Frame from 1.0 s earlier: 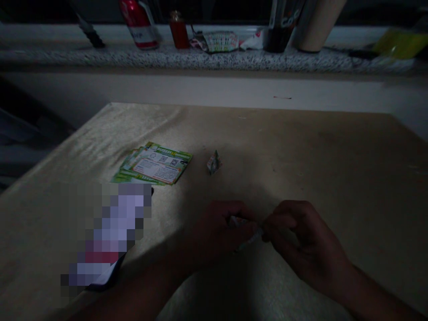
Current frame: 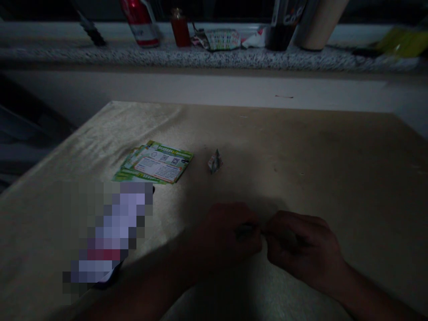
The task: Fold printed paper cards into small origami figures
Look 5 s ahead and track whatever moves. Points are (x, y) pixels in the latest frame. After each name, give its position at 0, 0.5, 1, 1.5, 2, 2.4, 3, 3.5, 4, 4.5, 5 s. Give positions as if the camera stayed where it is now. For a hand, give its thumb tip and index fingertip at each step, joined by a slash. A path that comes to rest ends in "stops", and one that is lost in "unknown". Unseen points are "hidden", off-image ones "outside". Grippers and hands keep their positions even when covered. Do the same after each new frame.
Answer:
partly folded green-and-white printed paper card: (250, 231) (249, 229) (253, 228) (247, 218) (247, 206) (250, 208) (248, 205) (251, 197) (253, 191) (257, 201) (257, 207)
left hand: (252, 233)/(256, 237) (254, 232)/(257, 234) (259, 232)/(257, 240) (252, 214)/(253, 210) (238, 203)/(241, 211) (241, 202)/(242, 190) (244, 221)/(250, 194) (250, 210)/(248, 188) (251, 204)/(245, 181) (242, 207)/(246, 190) (246, 213)/(248, 210)
right hand: (274, 234)/(272, 243) (275, 231)/(273, 239) (269, 231)/(270, 240) (264, 215)/(270, 226) (265, 204)/(269, 221) (267, 209)/(272, 223) (265, 206)/(270, 216) (254, 205)/(257, 208) (260, 205)/(258, 207) (262, 207)/(247, 208) (264, 216)/(249, 221)

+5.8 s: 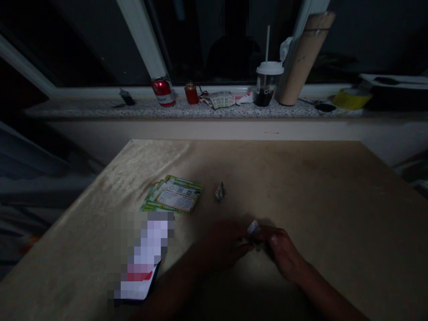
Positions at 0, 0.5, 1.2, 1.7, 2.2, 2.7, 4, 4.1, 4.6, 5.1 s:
partly folded green-and-white printed paper card: (253, 234) (252, 226) (251, 227) (252, 229) (251, 231) (252, 231) (252, 232) (253, 234) (253, 235) (252, 243)
left hand: (253, 249)/(257, 241) (245, 233)/(249, 234) (243, 230)/(247, 229) (243, 226)/(246, 230) (245, 226)/(247, 230) (245, 227)/(247, 230) (250, 230)/(248, 230) (250, 229)/(248, 231) (252, 230)/(248, 231) (253, 235)/(253, 235)
right hand: (270, 237)/(254, 248) (256, 236)/(254, 235) (259, 232)/(257, 232) (258, 228)/(259, 235) (257, 225)/(256, 229) (256, 226)/(258, 231) (255, 230)/(257, 234) (255, 231)/(257, 234) (257, 230)/(260, 236) (256, 240)/(258, 244)

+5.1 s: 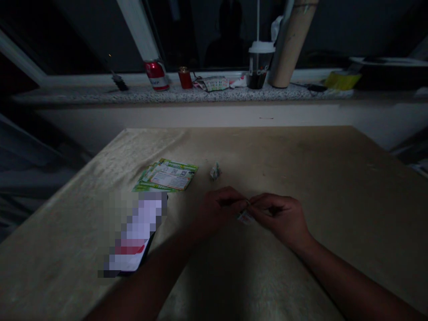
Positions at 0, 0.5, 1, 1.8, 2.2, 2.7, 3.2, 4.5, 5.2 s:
partly folded green-and-white printed paper card: (245, 213) (248, 203) (252, 209) (249, 221) (250, 224) (249, 224) (246, 216) (249, 220) (249, 216)
left hand: (246, 205)/(246, 206) (245, 194)/(245, 196) (246, 212)/(245, 210) (247, 218)/(247, 217) (249, 217)/(245, 220) (247, 216)/(246, 217) (244, 208)/(242, 212) (243, 216)/(248, 217) (241, 216)/(246, 215)
right hand: (249, 210)/(251, 214) (252, 200)/(253, 196) (255, 208)/(255, 204) (253, 216)/(254, 219) (252, 218)/(254, 220) (251, 215)/(252, 219) (252, 213)/(249, 214) (254, 216)/(256, 232) (257, 213)/(257, 221)

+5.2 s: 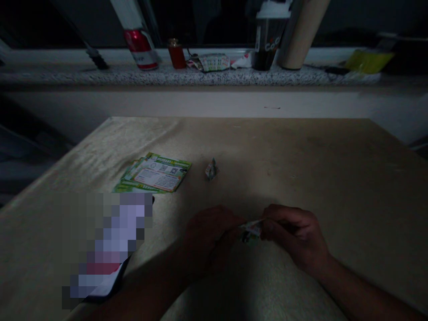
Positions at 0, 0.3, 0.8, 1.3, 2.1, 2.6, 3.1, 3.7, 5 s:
partly folded green-and-white printed paper card: (251, 230) (252, 227) (256, 226) (256, 215) (246, 218) (246, 226) (247, 233) (248, 235) (257, 246)
left hand: (241, 230)/(248, 229) (241, 227)/(249, 226) (249, 226)/(246, 230) (249, 225)/(249, 226) (247, 222)/(245, 220) (248, 232)/(246, 231) (250, 238)/(248, 236) (248, 237)/(246, 235) (245, 247)/(243, 240)
right hand: (261, 226)/(261, 236) (262, 220)/(264, 237) (262, 220)/(264, 228) (254, 226)/(255, 232) (257, 222)/(259, 225) (260, 226)/(268, 224) (258, 235)/(263, 231) (259, 235)/(276, 236) (263, 239)/(266, 243)

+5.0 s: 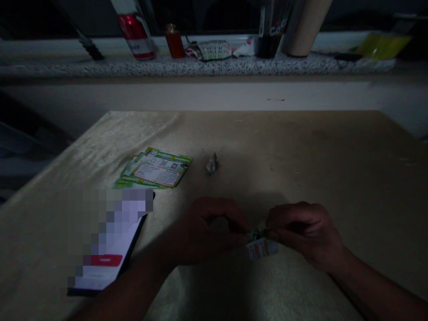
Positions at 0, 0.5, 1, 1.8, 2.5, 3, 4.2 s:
partly folded green-and-white printed paper card: (261, 243) (262, 246) (264, 267) (263, 281) (262, 237) (260, 231) (256, 237)
left hand: (249, 244)/(246, 236) (255, 256)/(256, 254) (253, 266)/(250, 267) (250, 290)/(252, 287) (259, 256)/(258, 216) (255, 234)/(249, 232) (248, 226)/(243, 224)
right hand: (267, 235)/(269, 239) (261, 237)/(265, 246) (264, 252)/(267, 255) (260, 264)/(263, 266) (269, 234)/(273, 238) (266, 230)/(269, 235) (265, 228)/(269, 236)

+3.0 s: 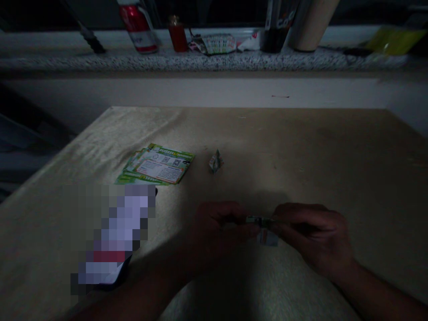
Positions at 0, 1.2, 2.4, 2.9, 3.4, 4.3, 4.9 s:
partly folded green-and-white printed paper card: (264, 229) (260, 235) (254, 219) (258, 215) (253, 216) (254, 222) (252, 227)
left hand: (259, 232)/(253, 230) (252, 224)/(247, 222) (243, 217)/(242, 220) (247, 215)/(249, 219) (261, 218)/(256, 227) (250, 216)/(243, 217) (242, 220)/(239, 218)
right hand: (270, 228)/(273, 233) (269, 226)/(273, 234) (264, 214)/(264, 217) (269, 212)/(270, 216) (265, 213)/(264, 216) (265, 215)/(266, 220) (262, 220)/(264, 225)

